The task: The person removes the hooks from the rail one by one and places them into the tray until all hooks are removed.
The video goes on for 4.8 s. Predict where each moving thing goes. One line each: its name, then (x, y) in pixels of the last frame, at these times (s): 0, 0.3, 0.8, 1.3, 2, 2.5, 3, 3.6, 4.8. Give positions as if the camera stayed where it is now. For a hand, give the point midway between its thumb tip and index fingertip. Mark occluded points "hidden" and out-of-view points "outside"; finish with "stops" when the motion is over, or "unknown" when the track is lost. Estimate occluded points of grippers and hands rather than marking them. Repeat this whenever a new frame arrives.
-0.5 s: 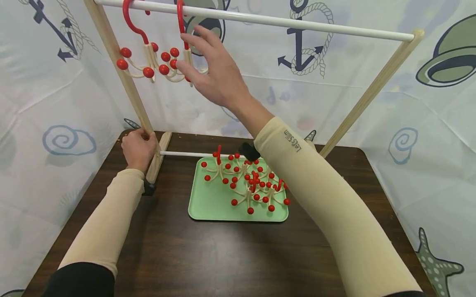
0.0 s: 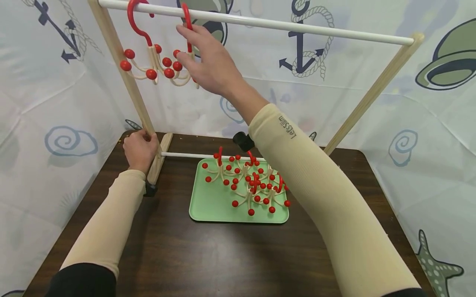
cream multi-prong hanger with red hook and ball tips: (190, 64) (197, 64) (216, 64) (213, 152) (214, 191) (219, 194) stops
right hand: (174, 42) (183, 28) (207, 30) (202, 133) (205, 190) (212, 194) (215, 199) (212, 208) (144, 45)

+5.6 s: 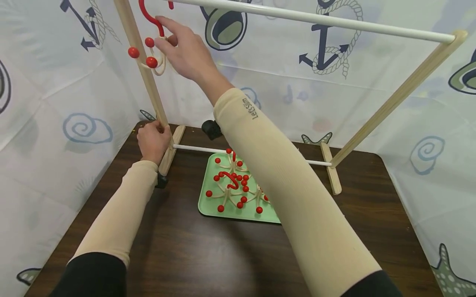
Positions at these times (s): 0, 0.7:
cream multi-prong hanger with red hook and ball tips: (163, 47) (179, 22)
right hand: (152, 30) (171, 2)

